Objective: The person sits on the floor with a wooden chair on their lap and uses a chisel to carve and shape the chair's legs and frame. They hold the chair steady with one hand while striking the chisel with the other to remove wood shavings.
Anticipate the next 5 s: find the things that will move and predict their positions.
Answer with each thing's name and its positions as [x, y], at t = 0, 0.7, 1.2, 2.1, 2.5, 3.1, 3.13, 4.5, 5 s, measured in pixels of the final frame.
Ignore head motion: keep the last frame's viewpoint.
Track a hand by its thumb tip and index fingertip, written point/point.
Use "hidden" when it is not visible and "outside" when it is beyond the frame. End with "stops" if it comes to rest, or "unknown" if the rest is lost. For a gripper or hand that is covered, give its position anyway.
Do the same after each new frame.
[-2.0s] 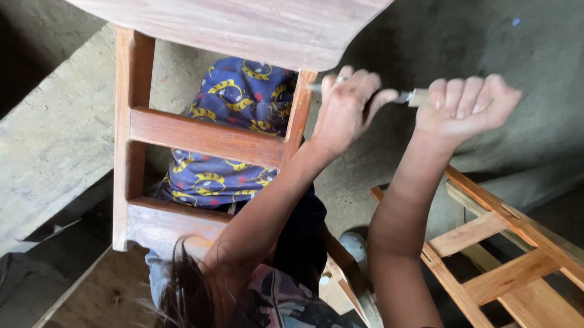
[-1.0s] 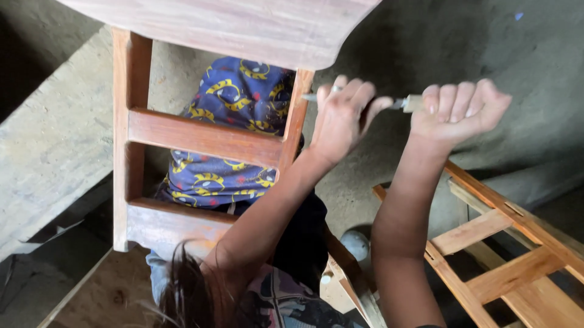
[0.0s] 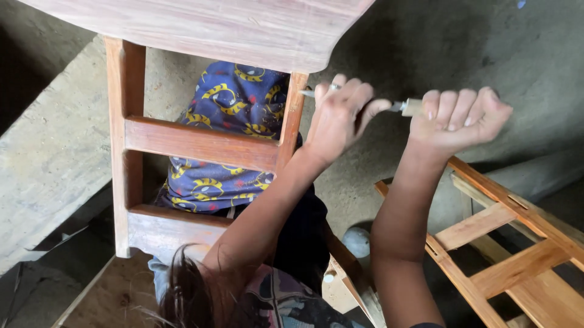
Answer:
wooden-handled knife: [398, 107] [391, 114] [391, 115] [399, 92] [384, 118] [388, 115] [390, 112] [380, 116] [385, 108]
left hand: [387, 103]/[367, 105] [382, 109]/[360, 113] [382, 113]/[360, 118] [394, 92]/[374, 94] [378, 119]/[367, 121] [383, 116]/[363, 119] [385, 112]/[364, 115] [369, 118]/[352, 114] [372, 110]/[357, 104]
right hand: [492, 95]/[469, 124] [491, 103]/[462, 124] [492, 105]/[463, 127] [477, 89]/[449, 106] [446, 108]/[425, 125] [462, 111]/[436, 128] [465, 110]/[438, 126] [489, 139]/[447, 144] [491, 135]/[448, 139]

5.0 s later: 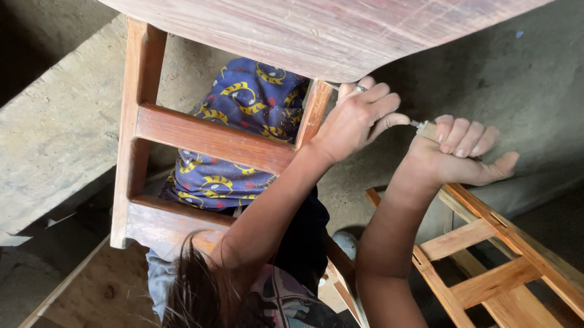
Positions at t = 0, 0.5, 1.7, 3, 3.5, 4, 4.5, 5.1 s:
wooden-handled knife: [414, 124] [403, 146] [400, 155] [405, 145] [407, 159] stops
left hand: [405, 125]/[388, 118] [395, 143]/[374, 137] [391, 153]/[366, 151] [395, 149]/[372, 145] [397, 157]/[373, 154] [400, 153]/[376, 149] [402, 154]/[374, 148] [400, 157]/[373, 153]
right hand: [511, 160]/[471, 160] [501, 171]/[462, 172] [509, 180]/[465, 180] [516, 178]/[469, 174] [521, 190]/[473, 185] [520, 187]/[476, 182] [519, 184]/[472, 181] [518, 190]/[472, 185]

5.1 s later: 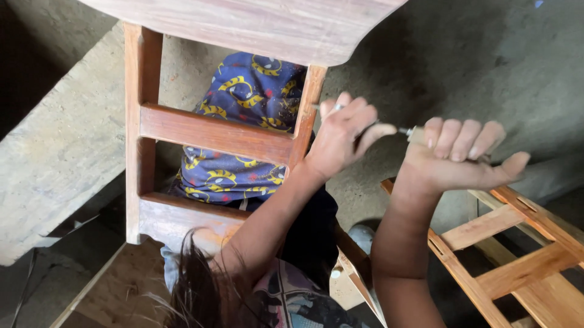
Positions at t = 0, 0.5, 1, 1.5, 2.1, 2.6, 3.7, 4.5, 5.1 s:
wooden-handled knife: [404, 131] [402, 131] [403, 133] [409, 123] [404, 138] [410, 128] [410, 127] [413, 171] [420, 231]
left hand: [392, 131]/[366, 131] [392, 129]/[367, 126] [393, 133]/[368, 132] [397, 126]/[371, 125] [395, 136]/[367, 135] [397, 131]/[372, 129] [400, 132]/[374, 130] [403, 174]/[373, 167] [341, 163]/[318, 130]
right hand: [521, 156]/[472, 155] [520, 155]/[471, 154] [516, 150]/[469, 153] [519, 146]/[472, 147] [513, 160]/[468, 159] [516, 157]/[470, 155] [515, 156]/[471, 155] [485, 177]/[465, 185] [402, 236]/[406, 240]

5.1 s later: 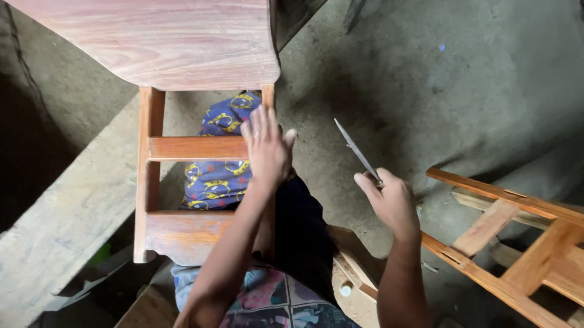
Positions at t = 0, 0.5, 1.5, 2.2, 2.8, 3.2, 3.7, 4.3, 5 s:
wooden-handled knife: [370, 170] [307, 120] [290, 104] [281, 90] [283, 108] [281, 80] [286, 88] [285, 104] [289, 117]
left hand: [296, 134]/[274, 114] [225, 123]/[224, 122] [247, 98]/[248, 111] [239, 82]/[240, 79] [244, 102]/[239, 109] [234, 87]/[241, 80] [234, 101]/[243, 88] [240, 99]/[245, 98] [253, 106]/[253, 108]
right hand: [358, 177]/[366, 185] [303, 126]/[312, 121] [295, 104]/[297, 107] [281, 96]/[299, 93] [279, 110]/[299, 114] [278, 84]/[300, 83] [281, 92]/[303, 95] [284, 106]/[299, 108] [286, 116]/[302, 125]

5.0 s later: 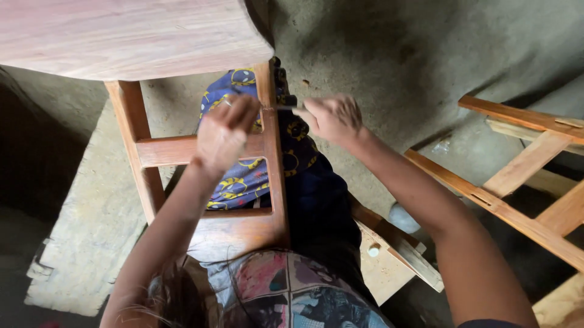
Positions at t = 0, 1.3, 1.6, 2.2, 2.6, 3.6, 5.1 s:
wooden-handled knife: [299, 110] [295, 104] [296, 67] [277, 70] [278, 86] [273, 75] [290, 66]
wooden chair with pale sanded seat: [200, 149] [197, 145] [227, 145] [207, 151] stops
left hand: [253, 106]/[254, 109] [154, 163]/[140, 182] [190, 182]/[164, 194] [218, 89]/[220, 72] [241, 95]/[245, 99] [235, 86]/[236, 85] [236, 83]/[245, 70]
right hand: [295, 106]/[316, 114] [289, 110]/[302, 97] [296, 73]/[305, 69] [287, 66]/[300, 69] [293, 83]/[296, 86] [272, 78]/[292, 76] [285, 69]/[311, 66]

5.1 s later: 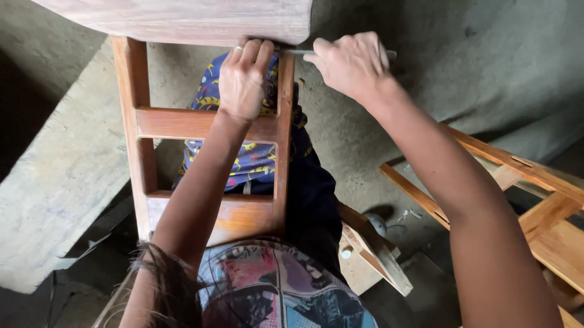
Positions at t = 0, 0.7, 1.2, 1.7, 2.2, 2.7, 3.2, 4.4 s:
wooden-handled knife: [313, 53] [309, 64] [313, 52] [308, 67] [313, 46] [311, 53] [314, 57] [310, 74]
left hand: [256, 58]/[269, 47] [255, 73]/[264, 60] [258, 53]/[271, 46] [255, 65]/[268, 58] [262, 50]/[270, 42] [258, 55]/[272, 45] [261, 67]/[273, 53] [261, 72]/[273, 63]
right hand: [305, 56]/[331, 58] [307, 66]/[326, 69] [330, 52]/[332, 58] [300, 68]/[327, 75] [317, 46]/[331, 53] [303, 58]/[331, 63] [313, 57]/[333, 61] [312, 74]/[328, 80]

